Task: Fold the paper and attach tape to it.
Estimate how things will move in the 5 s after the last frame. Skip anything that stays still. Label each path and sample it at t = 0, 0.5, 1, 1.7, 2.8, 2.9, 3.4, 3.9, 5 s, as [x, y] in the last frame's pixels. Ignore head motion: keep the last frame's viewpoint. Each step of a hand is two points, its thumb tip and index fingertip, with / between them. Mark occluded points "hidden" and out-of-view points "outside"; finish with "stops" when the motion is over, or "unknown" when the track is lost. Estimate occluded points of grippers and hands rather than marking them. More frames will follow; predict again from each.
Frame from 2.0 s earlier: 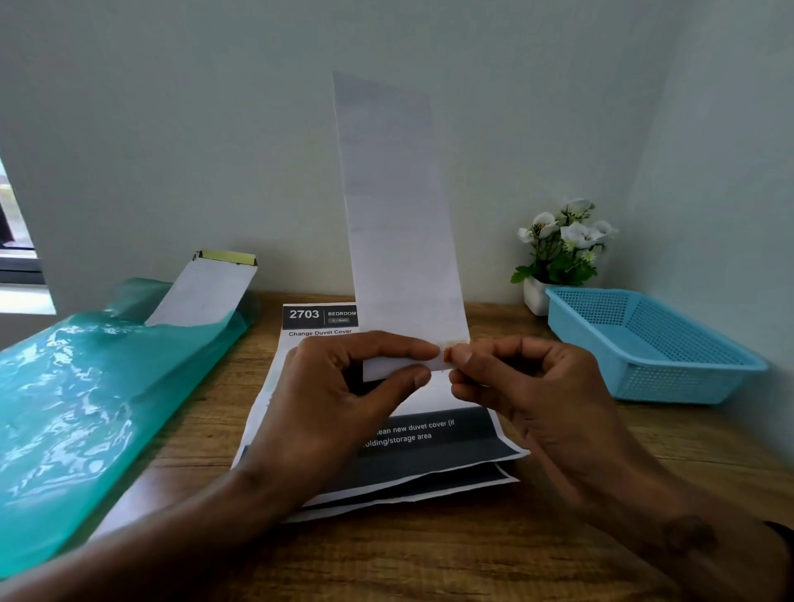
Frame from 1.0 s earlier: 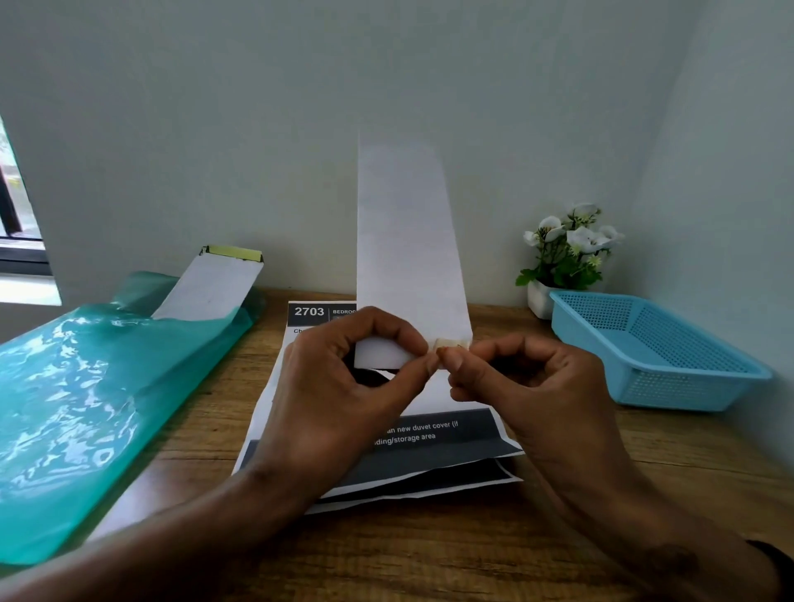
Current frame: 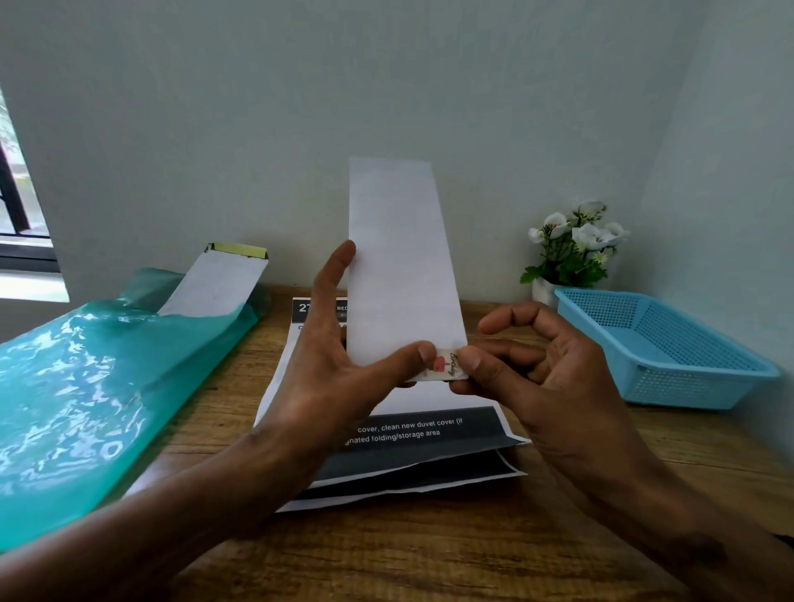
long white envelope: [401, 263] [393, 260] [400, 253] [401, 248] [398, 233] [404, 240] [470, 280] [648, 264] [683, 347]
small patterned piece of tape: [443, 365] [439, 355] [442, 355] [410, 356] [343, 339] [324, 334] [451, 257] [600, 165] hidden
left hand: [433, 357]/[361, 238] [422, 350]/[349, 238] [427, 352]/[351, 241] [352, 289]/[360, 261] [320, 269]/[331, 270] [315, 264]/[325, 265] [391, 211]/[398, 201] [780, 440]/[793, 381] [730, 389]/[749, 356]
right hand: [466, 358]/[481, 326] [462, 366]/[476, 330] [460, 364]/[476, 331] [398, 180]/[425, 158] [438, 124]/[391, 71] [465, 153]/[401, 85] [604, 276]/[594, 264] outside outside

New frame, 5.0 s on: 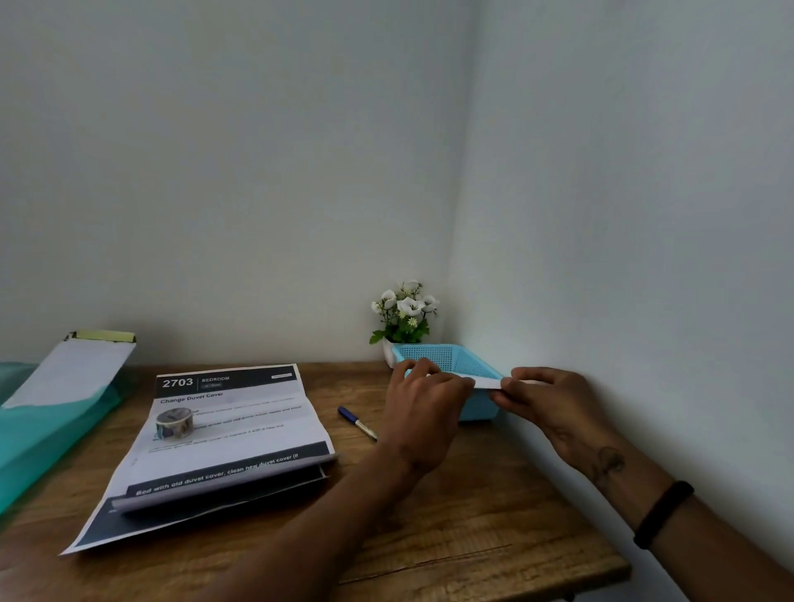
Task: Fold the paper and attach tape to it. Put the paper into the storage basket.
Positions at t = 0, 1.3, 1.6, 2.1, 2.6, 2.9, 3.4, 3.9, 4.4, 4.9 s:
small roll of patterned tape: [175, 423] [164, 425] [163, 426] [125, 414] [115, 412] [115, 412] [115, 412] hidden hidden hidden
printed paper sheet numbered 2703: [230, 425] [230, 425] [230, 425] [230, 425] [268, 418] [285, 414] [286, 405] [278, 403] [270, 414] [258, 410]
left hand: [465, 403]/[472, 380] [200, 434]/[181, 384] [192, 429]/[183, 382] [162, 414]/[146, 380] [229, 365]/[182, 354] [222, 364]/[196, 361] [219, 375]/[220, 361] [194, 372]/[205, 354] [184, 372]/[199, 357] [175, 352]/[181, 334]
right hand: [502, 390]/[509, 379] [235, 410]/[242, 399] [128, 533]/[153, 468] [169, 450]/[192, 422] [296, 406]/[322, 373] [326, 377]/[335, 359] [328, 354]/[337, 347] [326, 357]/[329, 342] [340, 353]/[323, 346] [312, 371]/[313, 353]

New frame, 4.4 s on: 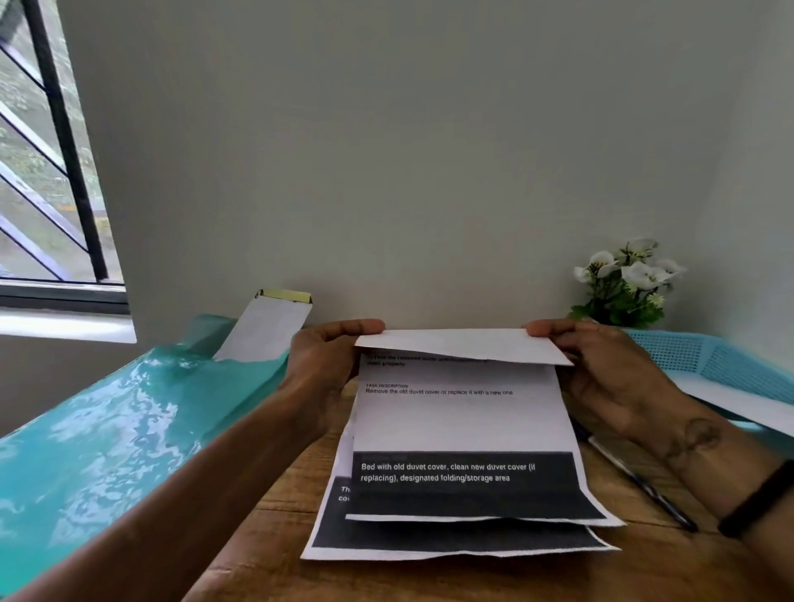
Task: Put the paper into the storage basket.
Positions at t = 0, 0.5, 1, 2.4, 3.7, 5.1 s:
printed paper sheet numbered 2703: [462, 410] [449, 404] [457, 379] [451, 318] [455, 368] [450, 382]
left hand: [364, 345]/[380, 329] [356, 321]/[362, 301] [393, 343]/[386, 325] [357, 308]/[377, 316] [400, 342]/[393, 326] [406, 318]/[352, 351]
right hand: [549, 337]/[527, 326] [518, 361]/[509, 333] [523, 345]/[517, 318] [522, 345]/[521, 326] [538, 317]/[518, 323] [495, 329]/[498, 334]

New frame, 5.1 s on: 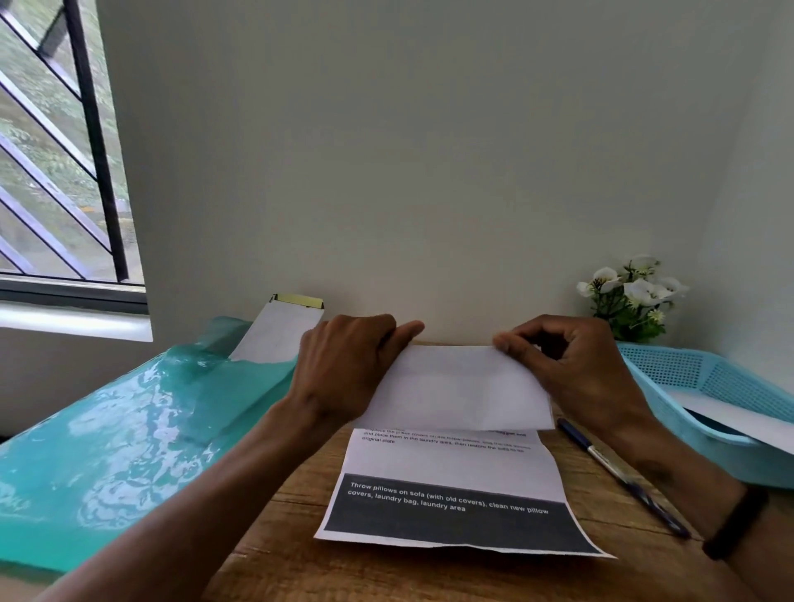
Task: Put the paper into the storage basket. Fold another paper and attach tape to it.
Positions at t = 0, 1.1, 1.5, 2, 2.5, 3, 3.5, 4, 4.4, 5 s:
printed paper sheet numbered 2703: [457, 387] [457, 449] [449, 435] [446, 424] stops
white envelope with yellow flap: [269, 344] [269, 344] [269, 344] [269, 344] [269, 344] [269, 330] [270, 310] [326, 234] [329, 315] [352, 331]
left hand: [416, 325]/[365, 355] [455, 430]/[446, 391] [451, 434]/[434, 388] [347, 315]/[344, 333] [293, 338]/[270, 322] [293, 338]/[255, 320] [289, 333]/[246, 311] [302, 300]/[255, 264] [397, 339]/[349, 245] [388, 363]/[379, 258]
right hand: [500, 338]/[503, 343] [453, 423]/[443, 398] [461, 433]/[457, 389] [429, 389]/[425, 375] [306, 335]/[319, 331] [304, 325]/[315, 322] [320, 275]/[323, 280] [411, 218]/[419, 214] [414, 316]/[421, 311] [463, 308]/[458, 287]

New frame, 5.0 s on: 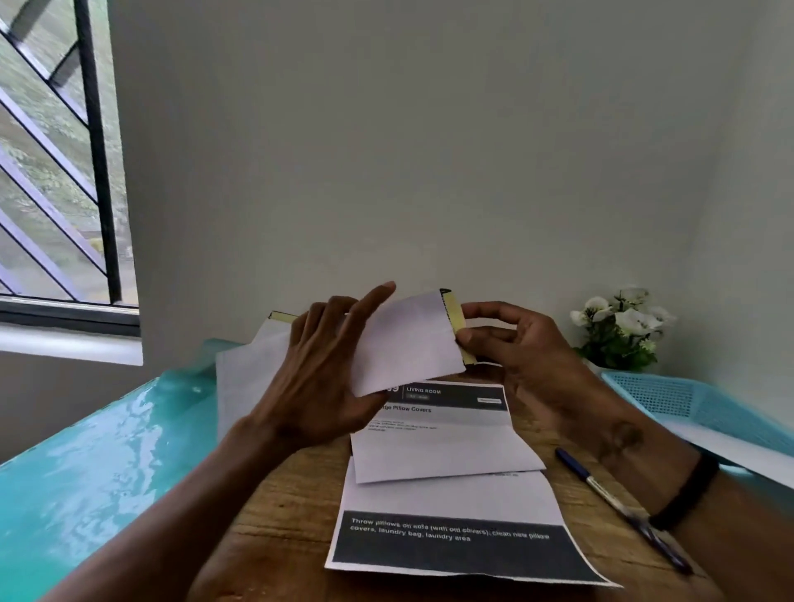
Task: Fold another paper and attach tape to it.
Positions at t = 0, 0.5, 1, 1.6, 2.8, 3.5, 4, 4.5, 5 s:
printed paper sheet numbered 2703: [444, 454] [444, 454] [444, 454] [444, 454] [444, 453] [491, 345] [469, 356] [474, 360] [477, 368]
white envelope with yellow flap: [354, 360] [365, 385] [394, 373] [393, 373] [337, 347] [304, 332] [306, 334] [308, 340] [307, 345]
left hand: [387, 391]/[380, 286] [412, 424]/[436, 321] [429, 427]/[415, 312] [405, 417]/[410, 314] [352, 379]/[340, 299] [321, 374]/[307, 290] [345, 370]/[312, 291] [337, 380]/[327, 296] [335, 381]/[339, 296]
right hand: [462, 337]/[457, 315] [465, 378]/[453, 357] [458, 376]/[448, 364] [466, 403]/[454, 374] [476, 469]/[473, 416] [540, 359]/[533, 337] [515, 365]/[511, 352] [516, 370]/[506, 351] [522, 371]/[505, 356]

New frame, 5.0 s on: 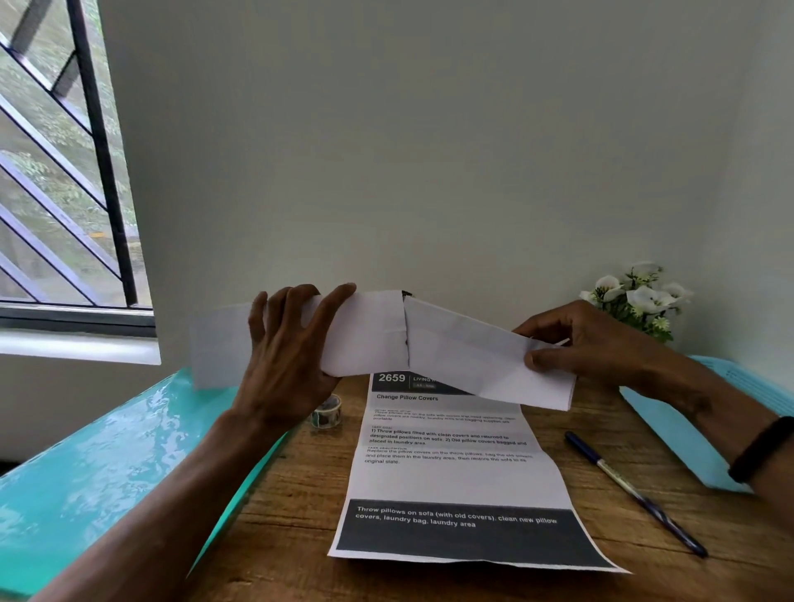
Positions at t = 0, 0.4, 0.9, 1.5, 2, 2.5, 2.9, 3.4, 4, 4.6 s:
printed paper sheet numbered 2703: [481, 354] [484, 361] [461, 364] [429, 325] [439, 332] hidden hidden hidden hidden hidden
white envelope with yellow flap: [308, 338] [320, 339] [351, 347] [311, 341] [327, 347] [341, 347] [400, 352] [502, 484] [467, 504] [464, 469]
left hand: [340, 372]/[339, 288] [346, 377]/[355, 293] [375, 374]/[382, 297] [363, 368]/[360, 290] [392, 379]/[380, 297] [414, 380]/[402, 295] [447, 393]/[417, 277] [436, 385]/[398, 350] [435, 385]/[429, 379] [404, 317]/[432, 358]
right hand: [528, 355]/[509, 341] [528, 359]/[506, 345] [476, 342]/[468, 313] [478, 333]/[484, 318] [450, 339]/[450, 331] [424, 354]/[417, 344] [475, 332]/[474, 316] [466, 383]/[464, 367] [462, 364]/[459, 378] [468, 337]/[446, 329]

